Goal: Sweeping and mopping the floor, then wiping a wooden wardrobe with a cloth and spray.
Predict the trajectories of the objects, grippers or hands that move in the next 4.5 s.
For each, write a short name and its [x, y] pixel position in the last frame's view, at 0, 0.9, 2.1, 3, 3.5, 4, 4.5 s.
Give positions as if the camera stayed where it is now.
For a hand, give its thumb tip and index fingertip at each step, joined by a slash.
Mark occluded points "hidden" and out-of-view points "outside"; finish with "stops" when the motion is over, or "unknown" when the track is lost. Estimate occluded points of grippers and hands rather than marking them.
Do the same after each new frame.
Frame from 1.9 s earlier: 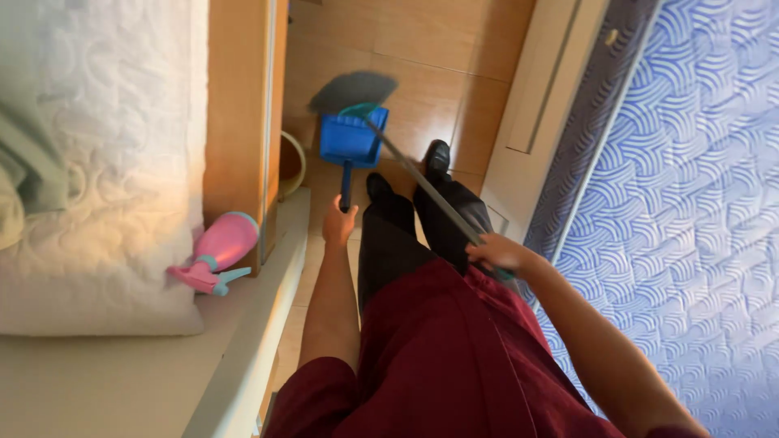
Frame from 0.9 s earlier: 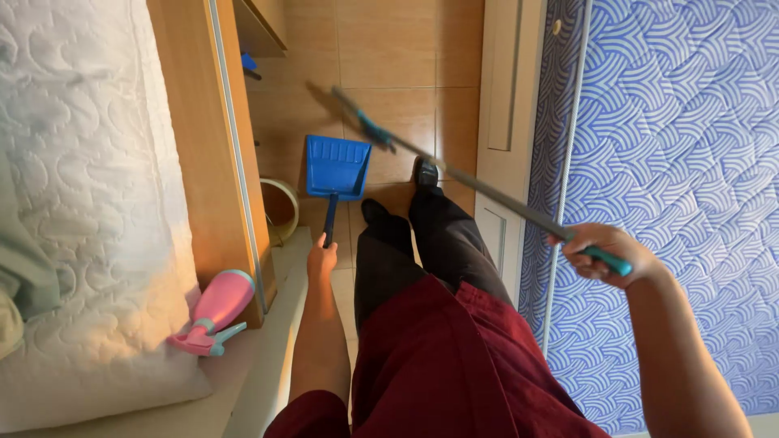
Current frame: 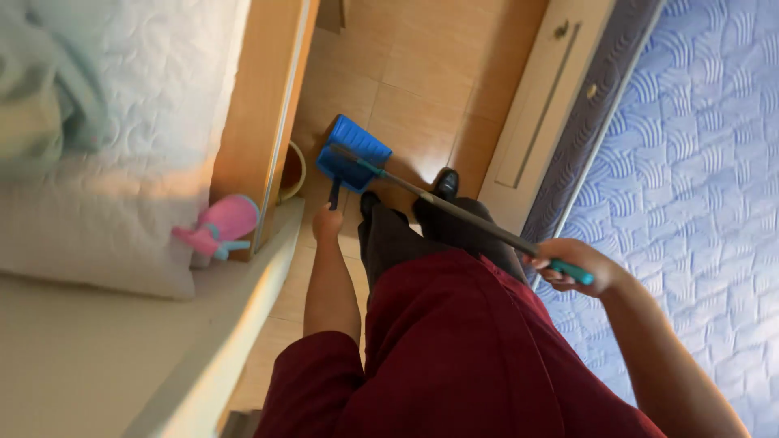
grey and teal broom: [424, 195] [561, 67] outside [384, 20] [439, 28] [454, 75] [416, 136]
blue long-handled dustpan: [352, 156] [406, 186] [415, 101] [405, 106] [423, 125] [425, 156] [443, 173]
left hand: [335, 213]/[328, 202] [424, 223]/[419, 221] [465, 114]/[458, 122] [471, 109]/[466, 115] [486, 139]/[490, 130] [489, 150]/[493, 145] [506, 157]/[508, 150]
right hand: [540, 260]/[534, 264] [673, 67]/[685, 71] outside outside outside outside/[518, 7] [483, 73]/[453, 76]

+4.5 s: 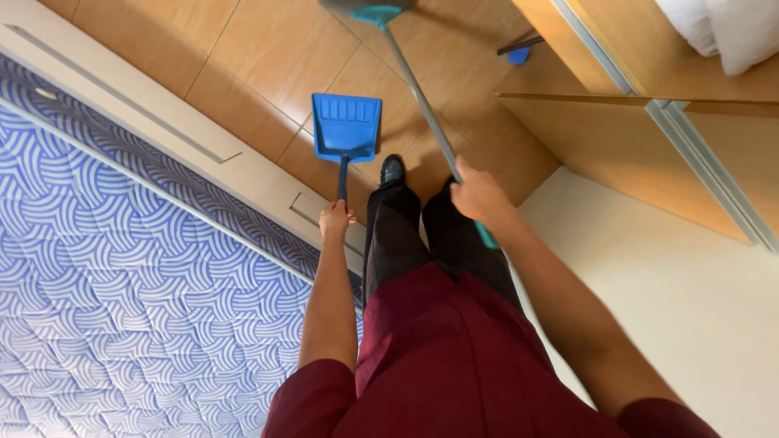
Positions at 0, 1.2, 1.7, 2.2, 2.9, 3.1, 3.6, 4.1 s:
grey and teal broom: [419, 95] [553, 40] [544, 69] [538, 69] [566, 72] [547, 74] [540, 47] [517, 10]
blue long-handled dustpan: [346, 129] [414, 52] [413, 53] [422, 42] [422, 45] [415, 45] [423, 39] [408, 46]
left hand: [342, 200]/[347, 205] [368, 129]/[369, 138] [371, 127]/[370, 134] [375, 122]/[374, 129] [374, 125]/[372, 130] [374, 125]/[372, 131] [377, 121]/[373, 128] [367, 133]/[362, 139]
right hand: [454, 186]/[460, 157] [610, 156]/[596, 134] [591, 154]/[578, 138] [556, 146]/[560, 124] [581, 142]/[582, 124] [598, 149]/[583, 132] [558, 128]/[554, 107] [545, 133]/[549, 104]

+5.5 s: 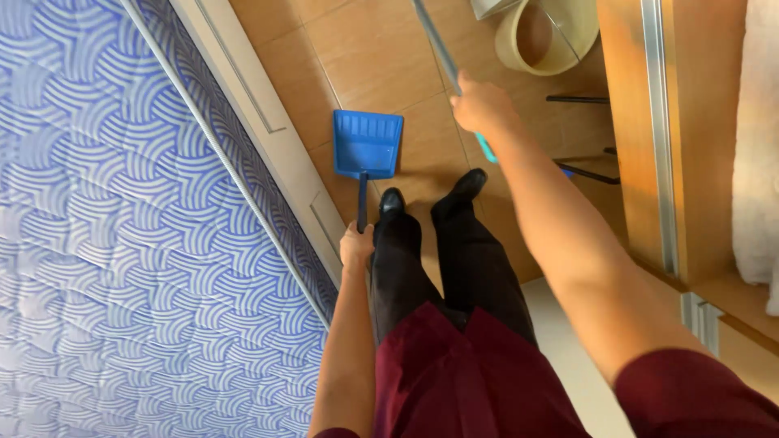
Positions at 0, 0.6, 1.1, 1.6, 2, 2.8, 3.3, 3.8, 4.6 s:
grey and teal broom: [436, 43] [461, 259] [554, 130] outside outside hidden hidden hidden hidden
blue long-handled dustpan: [366, 146] [366, 191] [359, 123] outside outside hidden hidden hidden hidden
left hand: [369, 224]/[359, 224] [365, 232]/[366, 238] [346, 192]/[356, 201] outside outside outside outside outside unknown
right hand: [455, 101]/[463, 78] [566, 356]/[548, 322] [671, 271]/[648, 213] outside outside unknown

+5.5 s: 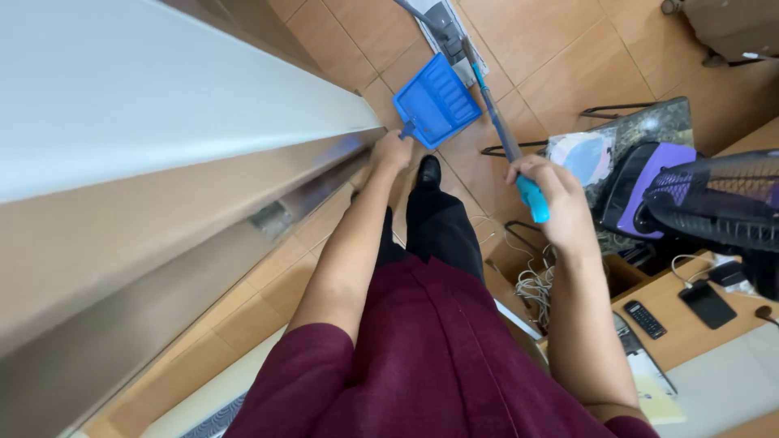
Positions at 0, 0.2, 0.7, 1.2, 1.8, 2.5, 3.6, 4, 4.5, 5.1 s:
grey and teal broom: [494, 116] [496, 117] [482, 134] [436, 84] [384, 81] [373, 85] stops
blue long-handled dustpan: [436, 103] [425, 92] [401, 96] stops
flat mop with grey handle: [441, 27] [441, 27] [441, 27] [441, 27] [441, 27] [441, 27] outside outside outside outside
left hand: [409, 137]/[408, 140] [385, 113]/[384, 115] [363, 103]/[357, 101] [399, 128]/[386, 111] [394, 121]/[387, 119] [407, 131]/[402, 110] outside outside outside outside
right hand: [533, 167]/[515, 184] [548, 152]/[525, 169] [522, 148]/[506, 167] [418, 56]/[422, 89] [323, 69]/[329, 83] [381, 67]/[384, 80] outside outside outside outside

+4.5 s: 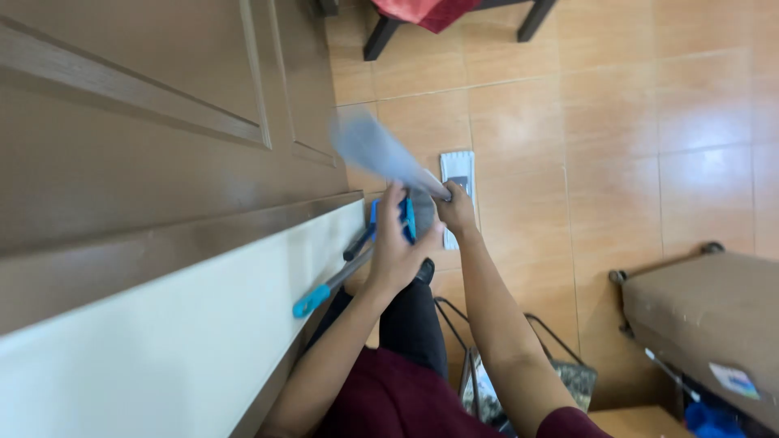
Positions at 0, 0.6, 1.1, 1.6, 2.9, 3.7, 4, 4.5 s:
flat mop with grey handle: [441, 191] [501, 327] outside outside outside outside outside outside
left hand: [436, 226]/[406, 187] outside outside outside outside outside outside outside
right hand: [434, 192]/[442, 192] [501, 316]/[505, 322] outside outside outside outside outside outside

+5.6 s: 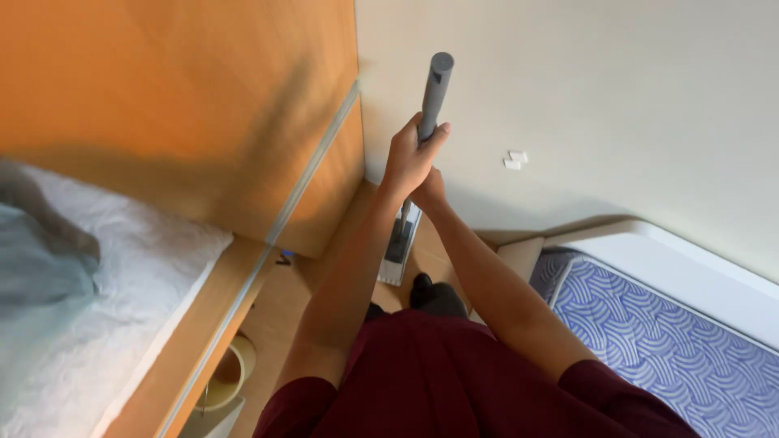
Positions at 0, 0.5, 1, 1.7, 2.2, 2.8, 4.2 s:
flat mop with grey handle: [413, 183] [374, 150] [379, 176] [383, 172] [383, 172] [383, 172] hidden
left hand: [446, 123]/[434, 137] [370, 59]/[364, 69] [367, 176]/[349, 168] [278, 357]/[264, 349] outside outside outside
right hand: [396, 175]/[404, 161] [359, 138]/[380, 131] [365, 189]/[388, 182] [311, 351]/[316, 328] outside/[217, 433] outside outside

